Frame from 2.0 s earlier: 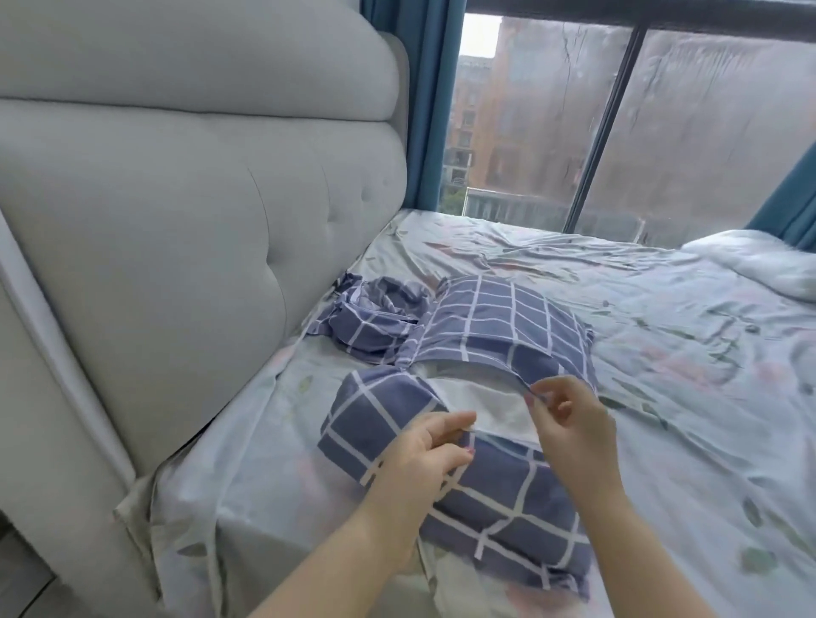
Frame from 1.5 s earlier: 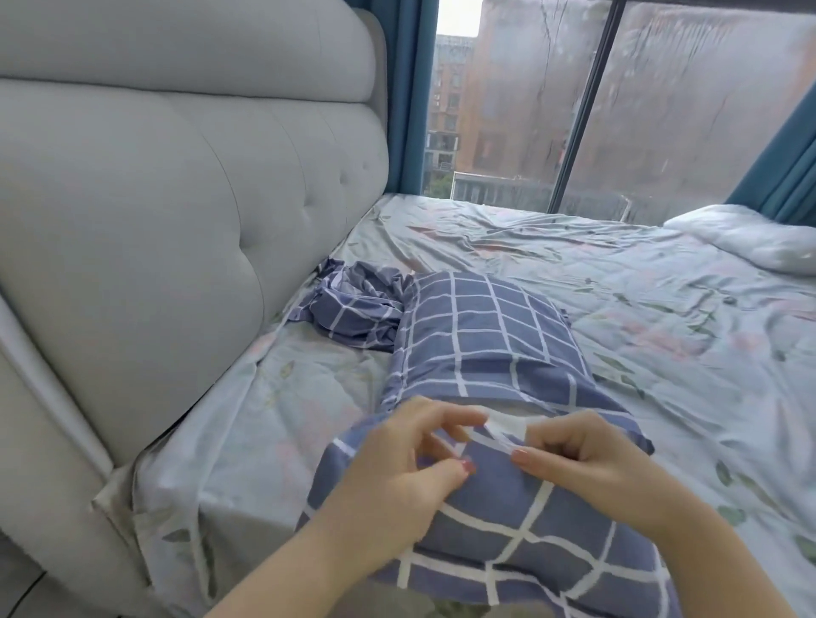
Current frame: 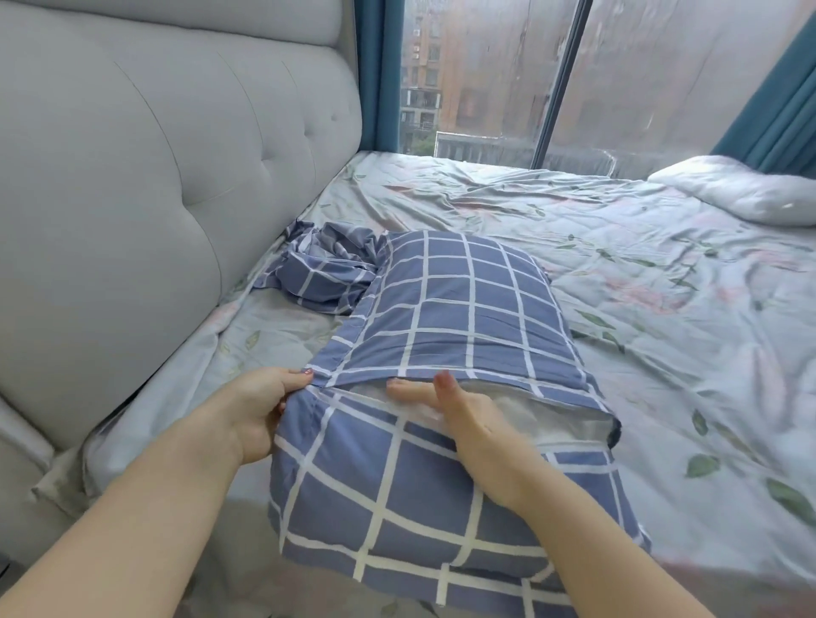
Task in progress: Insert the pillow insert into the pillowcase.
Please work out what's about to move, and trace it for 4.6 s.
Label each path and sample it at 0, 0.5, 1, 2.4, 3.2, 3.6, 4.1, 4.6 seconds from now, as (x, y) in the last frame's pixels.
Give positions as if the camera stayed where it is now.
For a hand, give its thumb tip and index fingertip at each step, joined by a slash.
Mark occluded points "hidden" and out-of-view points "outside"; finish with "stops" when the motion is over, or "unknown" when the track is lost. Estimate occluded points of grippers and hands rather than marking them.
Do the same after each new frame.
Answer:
pillow in blue checked pillowcase: (453, 389) (408, 400) (415, 403) (420, 406) (416, 402) (411, 403) (421, 401) (418, 401)
left hand: (313, 382)/(331, 389) (227, 364)/(236, 369) (487, 443)/(491, 427) (505, 452)/(475, 446) (482, 488)/(409, 476) (469, 412)/(419, 445) (491, 362)/(460, 387) (447, 351)/(402, 386)
right hand: (442, 362)/(382, 387) (544, 362)/(483, 440) (528, 393)/(457, 447) (520, 421)/(523, 422) (463, 384)/(464, 369) (441, 371)/(472, 411) (469, 382)/(465, 425) (490, 455)/(513, 454)

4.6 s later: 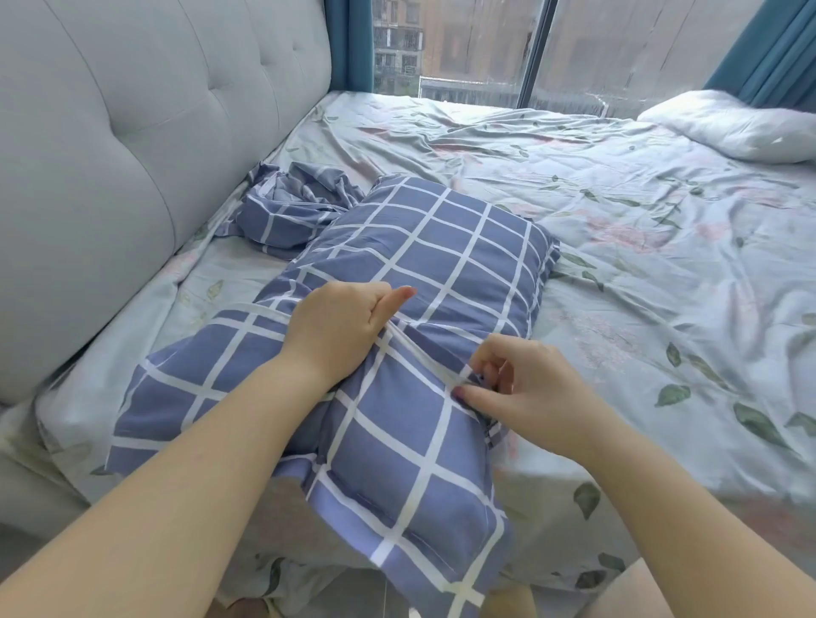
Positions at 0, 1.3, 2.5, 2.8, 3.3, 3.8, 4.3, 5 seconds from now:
left hand: (410, 283)/(366, 324) (498, 423)/(488, 384) (469, 366)/(467, 379) (469, 363)/(470, 368) (483, 356)/(467, 369) (477, 355)/(466, 370) (455, 346)/(445, 356) (416, 297)/(402, 311)
right hand: (458, 389)/(481, 385) (492, 359)/(499, 376) (473, 356)/(480, 378) (485, 355)/(476, 367) (488, 355)/(474, 369) (487, 353)/(475, 366) (461, 371)/(468, 361) (505, 391)/(517, 405)

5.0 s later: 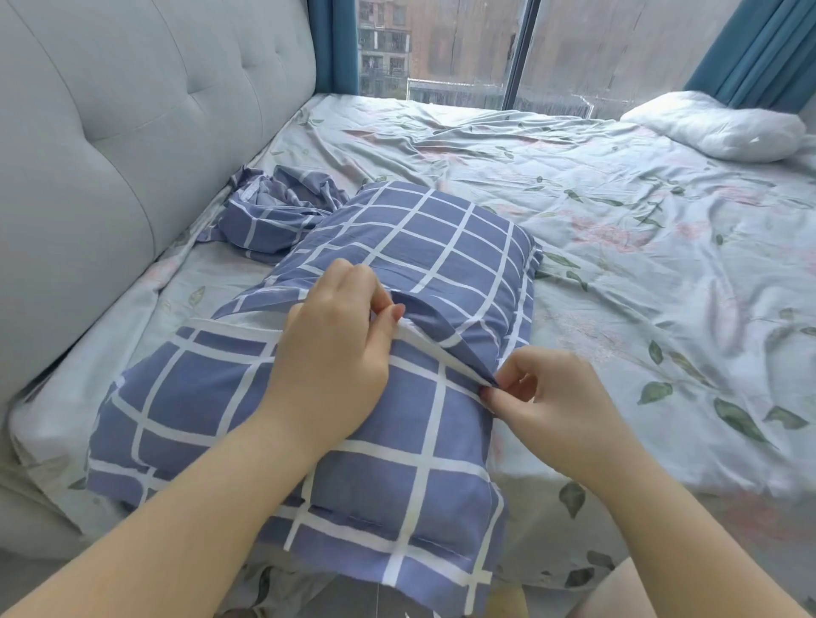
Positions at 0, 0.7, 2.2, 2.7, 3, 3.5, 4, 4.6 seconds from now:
pillow in blue checked pillowcase: (370, 344) (369, 343) (362, 345) (358, 341) (358, 339) (344, 338) stops
left hand: (395, 302)/(381, 316) (402, 336)/(394, 348) (330, 299)/(326, 314) (331, 310)/(326, 324) (287, 297)/(281, 313) (297, 306)/(295, 324) (227, 289)/(225, 309) (271, 302)/(271, 313)
right hand: (488, 393)/(499, 407) (424, 368)/(439, 376) (398, 357)/(411, 350) (347, 344)/(361, 352) (366, 358)/(377, 366) (307, 338)/(314, 341) (324, 350)/(331, 358) (287, 327)/(290, 336)

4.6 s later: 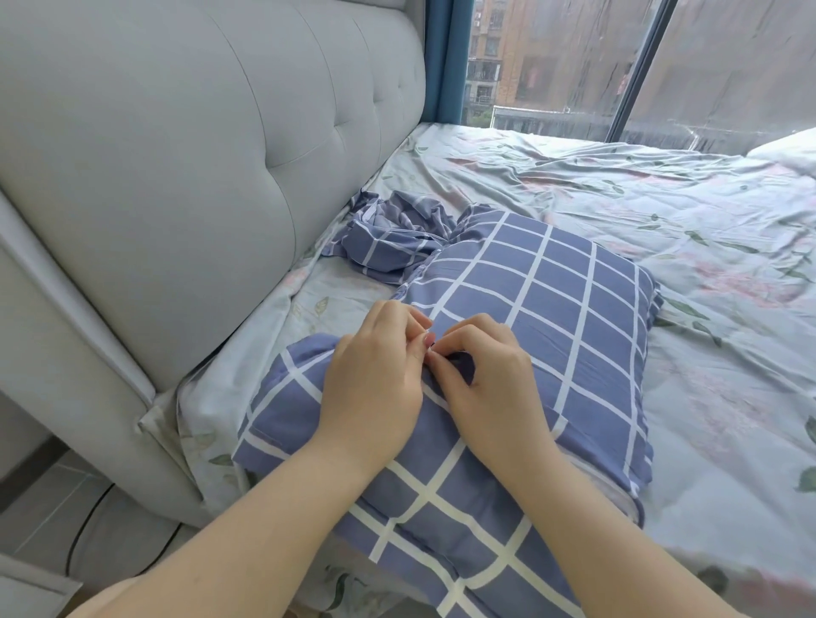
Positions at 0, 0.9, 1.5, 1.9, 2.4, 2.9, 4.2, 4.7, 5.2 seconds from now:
pillow in blue checked pillowcase: (491, 370) (482, 367) (484, 362) (480, 361) (477, 363) (482, 357) (482, 373) (488, 387) (489, 386)
left hand: (427, 327)/(422, 337) (378, 341)/(373, 367) (379, 353)/(384, 364) (372, 351)/(377, 359) (359, 333)/(358, 351) (367, 341)/(358, 354) (337, 330)/(326, 333) (388, 350)/(383, 348) (366, 330)/(347, 368)
right hand: (430, 351)/(433, 359) (413, 346)/(425, 312) (382, 338)/(412, 349) (399, 345)/(389, 341) (408, 326)/(413, 345) (428, 334)/(425, 354) (485, 441)/(479, 448) (576, 484)/(581, 493) (640, 481)/(653, 524)

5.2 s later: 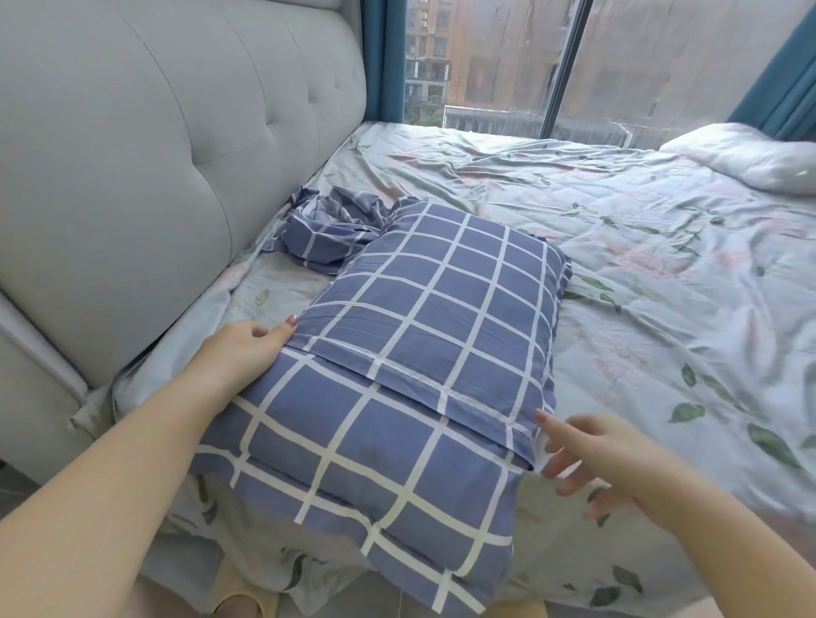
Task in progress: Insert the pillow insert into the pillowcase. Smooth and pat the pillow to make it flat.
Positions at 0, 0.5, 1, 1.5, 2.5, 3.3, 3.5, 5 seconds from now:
pillow in blue checked pillowcase: (414, 357) (416, 356) (457, 346) (471, 371) (463, 361) (457, 327) (455, 350) (454, 318)
left hand: (296, 313)/(282, 351) (291, 325)/(297, 345) (331, 326)/(345, 328) (356, 372)/(347, 394) (425, 379)/(431, 334) (432, 329)/(433, 302) (420, 376)/(420, 335) (425, 320)/(418, 283)
right hand: (533, 420)/(547, 457) (517, 405)/(499, 415) (614, 390)/(604, 363) (619, 428)/(622, 444) (465, 392)/(456, 346) (457, 338)/(459, 312) (447, 380)/(452, 344) (449, 318)/(454, 289)

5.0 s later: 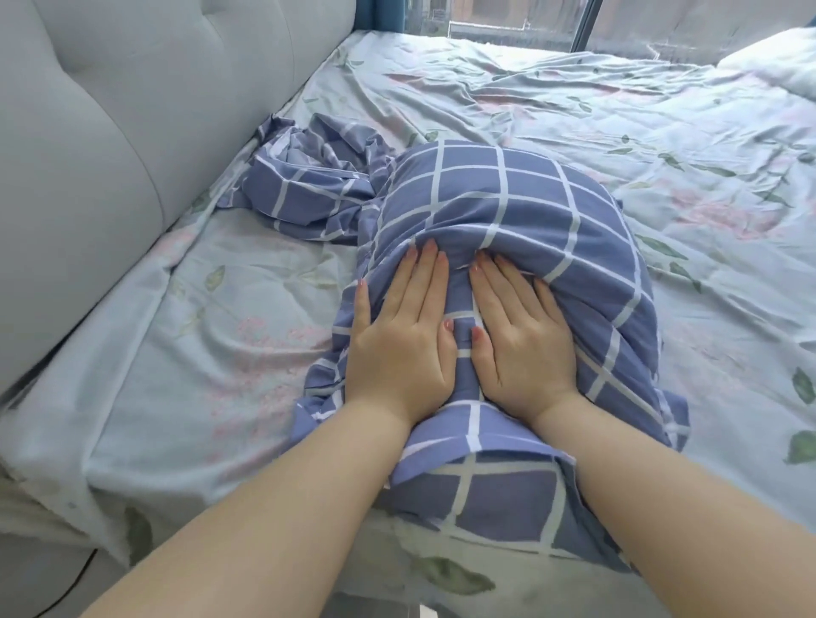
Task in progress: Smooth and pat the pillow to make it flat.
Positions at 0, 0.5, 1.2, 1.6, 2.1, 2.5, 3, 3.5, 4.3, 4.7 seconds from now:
pillow in blue checked pillowcase: (485, 312) (491, 365) (494, 326) (495, 363) (489, 349) (489, 331) (512, 400) (503, 393) (491, 372) (491, 380)
left hand: (442, 316)/(431, 258) (429, 405)/(427, 327) (422, 355)/(409, 292) (423, 439)/(412, 362) (418, 409)/(406, 338) (416, 377)/(403, 308) (435, 392)/(421, 316) (471, 455)/(456, 370) (452, 437)/(434, 363) (436, 457)/(423, 376)
right hand: (476, 311)/(482, 267) (469, 400)/(478, 344) (451, 372)/(479, 318) (461, 484)/(487, 399) (460, 440)/(482, 367) (451, 391)/(469, 327) (578, 472)/(535, 349) (587, 512)/(576, 396) (532, 444)/(548, 371) (536, 445)/(554, 372)

